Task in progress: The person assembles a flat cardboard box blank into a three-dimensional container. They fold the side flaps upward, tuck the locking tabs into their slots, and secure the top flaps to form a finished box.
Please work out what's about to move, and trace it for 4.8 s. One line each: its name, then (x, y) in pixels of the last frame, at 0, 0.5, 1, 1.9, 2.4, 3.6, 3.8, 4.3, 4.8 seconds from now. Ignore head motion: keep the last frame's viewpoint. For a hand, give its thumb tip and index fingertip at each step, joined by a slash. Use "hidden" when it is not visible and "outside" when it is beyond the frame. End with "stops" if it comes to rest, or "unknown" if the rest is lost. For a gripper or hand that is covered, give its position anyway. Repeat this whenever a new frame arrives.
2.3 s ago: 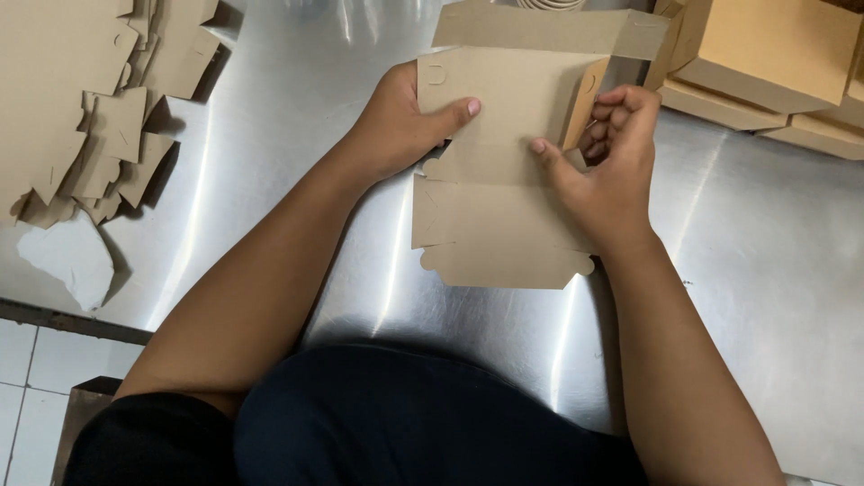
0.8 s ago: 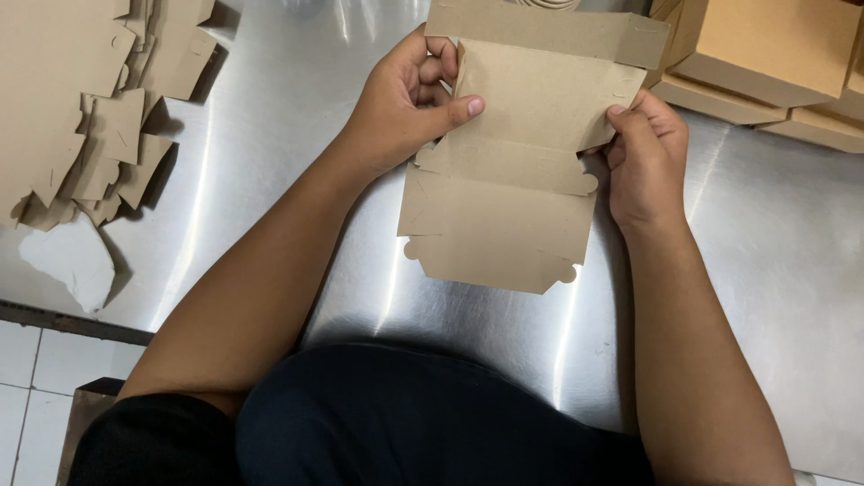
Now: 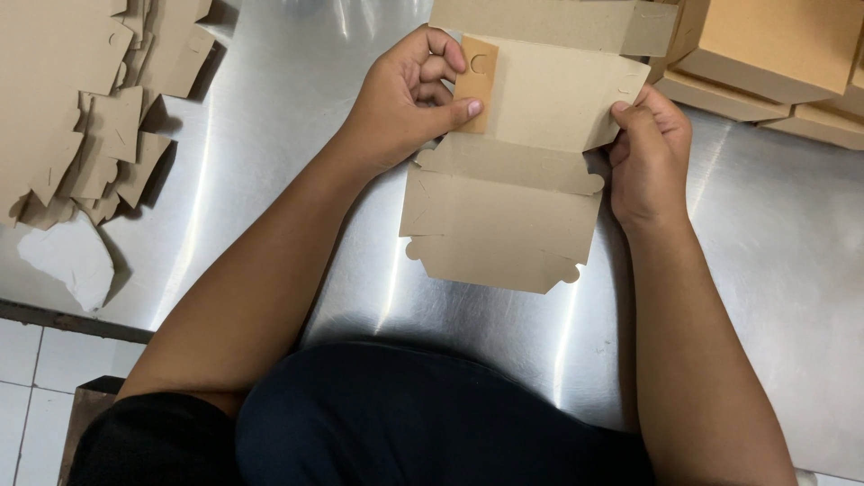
brown cardboard box blank: (518, 151) (521, 149) (521, 148) (514, 177) (511, 190) (518, 167) (520, 167) (524, 156) (526, 153)
left hand: (478, 104)/(456, 75) (481, 112)/(460, 67) (484, 112)/(440, 124) (480, 110)/(458, 164) (475, 98)/(436, 150) (483, 157)/(468, 159) (479, 170)/(453, 160) (474, 142)/(449, 139) (467, 128)/(447, 134)
right hand: (620, 110)/(620, 125) (582, 110)/(591, 85) (583, 110)/(589, 84) (566, 132)/(571, 102) (558, 144)/(559, 115) (572, 121)/(578, 88) (573, 120)/(578, 87) (583, 112)/(586, 85) (586, 107)/(591, 80)

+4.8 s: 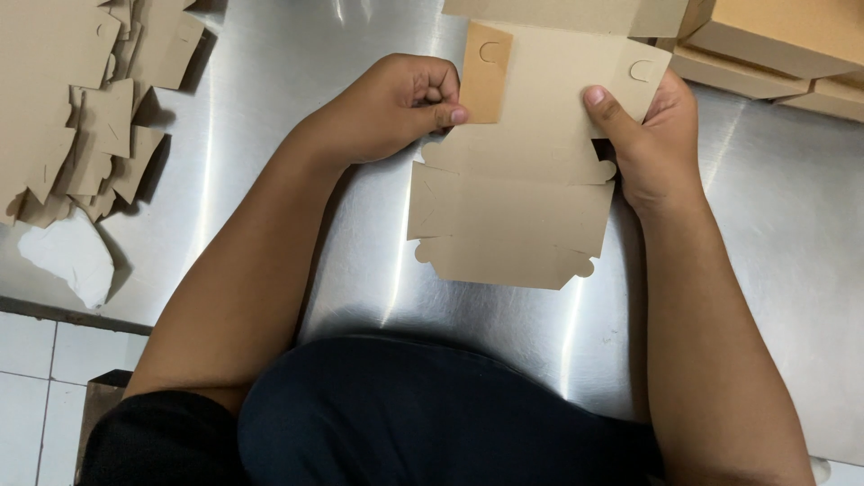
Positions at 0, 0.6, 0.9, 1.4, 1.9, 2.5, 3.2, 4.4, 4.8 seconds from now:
brown cardboard box blank: (529, 138) (525, 138) (521, 128) (525, 105) (520, 112) (515, 105) (476, 133) (488, 176) (495, 145)
left hand: (467, 113)/(446, 120) (501, 115)/(446, 7) (444, 74)/(457, 14) (471, 79)/(474, 28) (461, 79)/(475, 62) (462, 73)/(446, 9) (454, 91)/(456, 17) (469, 114)/(485, 100) (473, 122)/(484, 79)
right hand: (591, 87)/(596, 58) (578, 89)/(603, 54) (598, 81)/(607, 40) (581, 100)/(604, 52) (586, 103)/(597, 85) (586, 100)/(589, 83) (560, 135)/(555, 151) (538, 154)/(564, 177) (556, 121)/(581, 156)

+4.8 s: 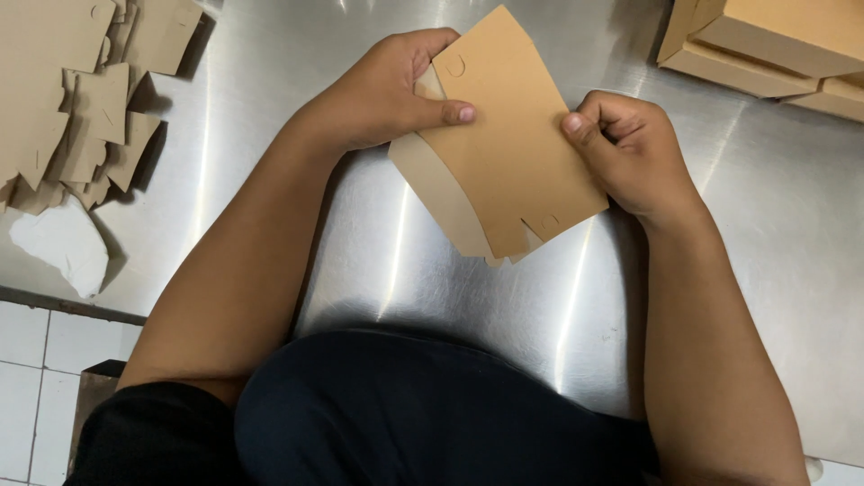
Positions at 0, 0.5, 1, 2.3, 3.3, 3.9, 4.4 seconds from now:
brown cardboard box blank: (499, 140) (502, 173) (506, 190) (496, 228) (508, 164) (503, 127) (520, 89)
left hand: (479, 116)/(490, 73) (485, 141)/(499, 109) (492, 159)/(509, 128) (492, 199)/(522, 161) (491, 128)/(504, 91) (481, 94)/(492, 38) (470, 52)/(467, 7)
right hand: (562, 117)/(586, 153) (550, 137)/(569, 169) (544, 142)/(568, 172) (530, 170)/(561, 182) (555, 122)/(572, 159) (572, 108)/(581, 140) (616, 82)/(627, 78)

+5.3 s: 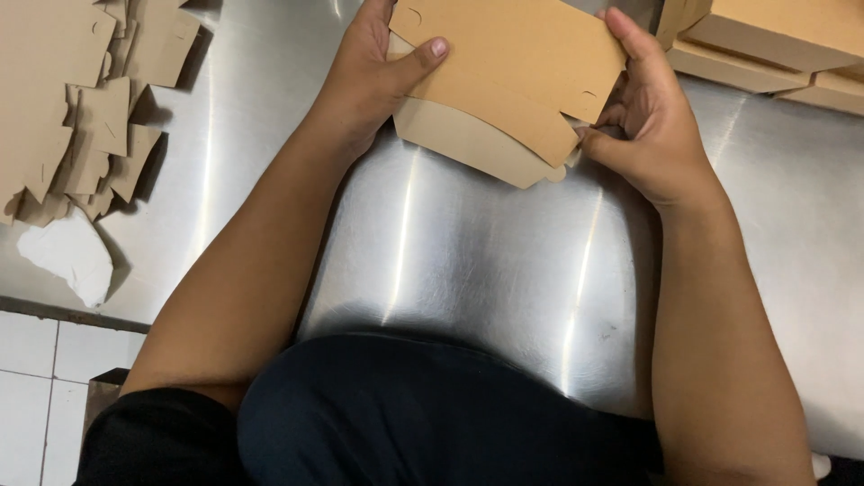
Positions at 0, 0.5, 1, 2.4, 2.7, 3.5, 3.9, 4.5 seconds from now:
brown cardboard box blank: (506, 81) (522, 89) (530, 116) (509, 105) (512, 106) (513, 115) stops
left hand: (450, 41)/outside (446, 39)/outside (473, 88)/(474, 50) (450, 36)/(449, 58) (453, 42)/(453, 62) (462, 56)/(460, 70) (464, 57)/(462, 71) (459, 53)/(457, 65)
right hand: (578, 132)/(607, 14) (588, 100)/(607, 40) (622, 70)/(608, 107) (563, 116)/(576, 126) (553, 125)/(580, 134) (554, 123)/(578, 147) (569, 105)/(568, 137) (565, 114)/(597, 162)

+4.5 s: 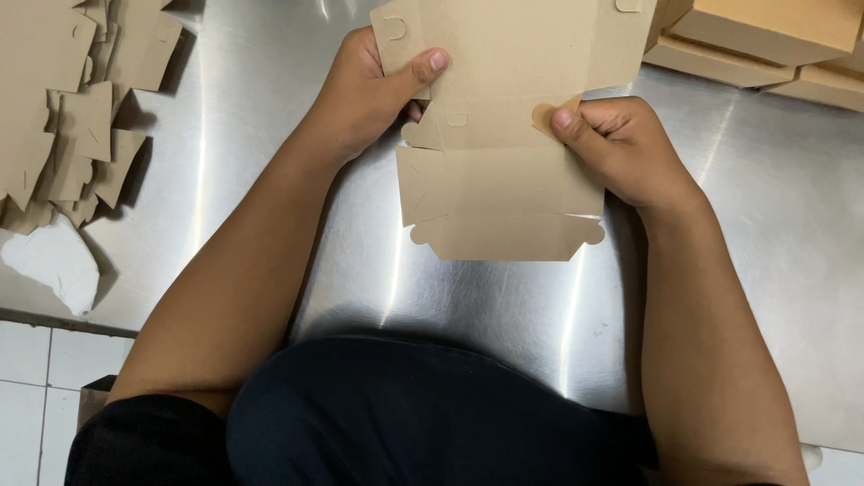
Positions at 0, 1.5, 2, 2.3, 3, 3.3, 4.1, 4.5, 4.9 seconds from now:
brown cardboard box blank: (499, 112) (513, 96) (512, 95) (516, 92) (511, 93) (516, 92) (511, 76) (511, 97) (506, 167)
left hand: (445, 53)/(443, 64) (470, 125)/(457, 97) (466, 72)/(441, 132) (471, 125)/(457, 102) (463, 63)/(457, 107) (475, 116)/(461, 99) (459, 101)/(457, 70) (452, 112)/(463, 90) (440, 102)/(467, 107)
right hand: (553, 112)/(586, 160) (565, 91)/(556, 83) (557, 99)/(554, 87) (564, 93)/(560, 86) (556, 101)/(565, 76) (560, 94)/(571, 75) (560, 112)/(585, 92) (559, 121)/(574, 67) (578, 124)/(552, 121)

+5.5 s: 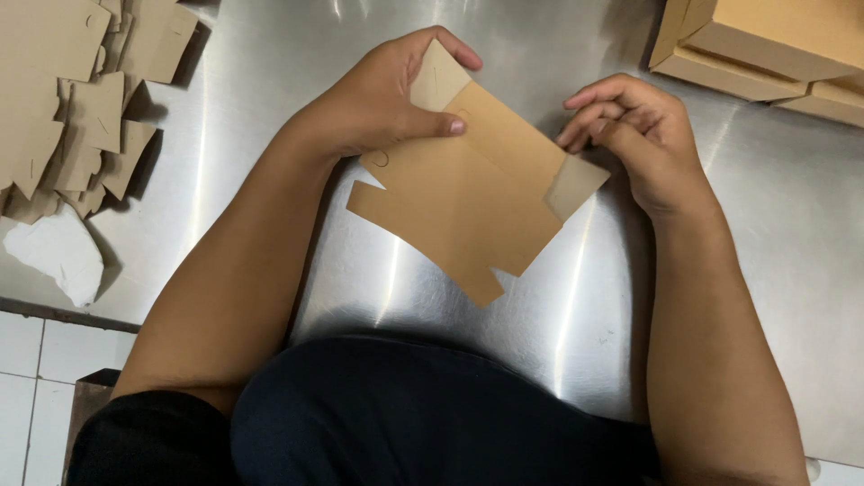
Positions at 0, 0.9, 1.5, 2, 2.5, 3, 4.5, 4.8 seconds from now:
brown cardboard box blank: (473, 175) (474, 208) (488, 230) (494, 241) (494, 245) (486, 193) (519, 185) (531, 130)
left hand: (465, 121)/(470, 69) (484, 151)/(472, 125) (501, 172)/(496, 150) (505, 184)/(535, 131) (511, 174)/(543, 125) (482, 111)/(506, 66) (466, 118)/(480, 113) (470, 113)/(440, 127)
right hand: (585, 126)/(564, 114) (527, 171)/(548, 188) (524, 170)/(549, 194) (521, 170)/(542, 189) (516, 155)/(535, 185) (546, 138)/(561, 171) (566, 134)/(571, 119) (584, 115)/(591, 138)

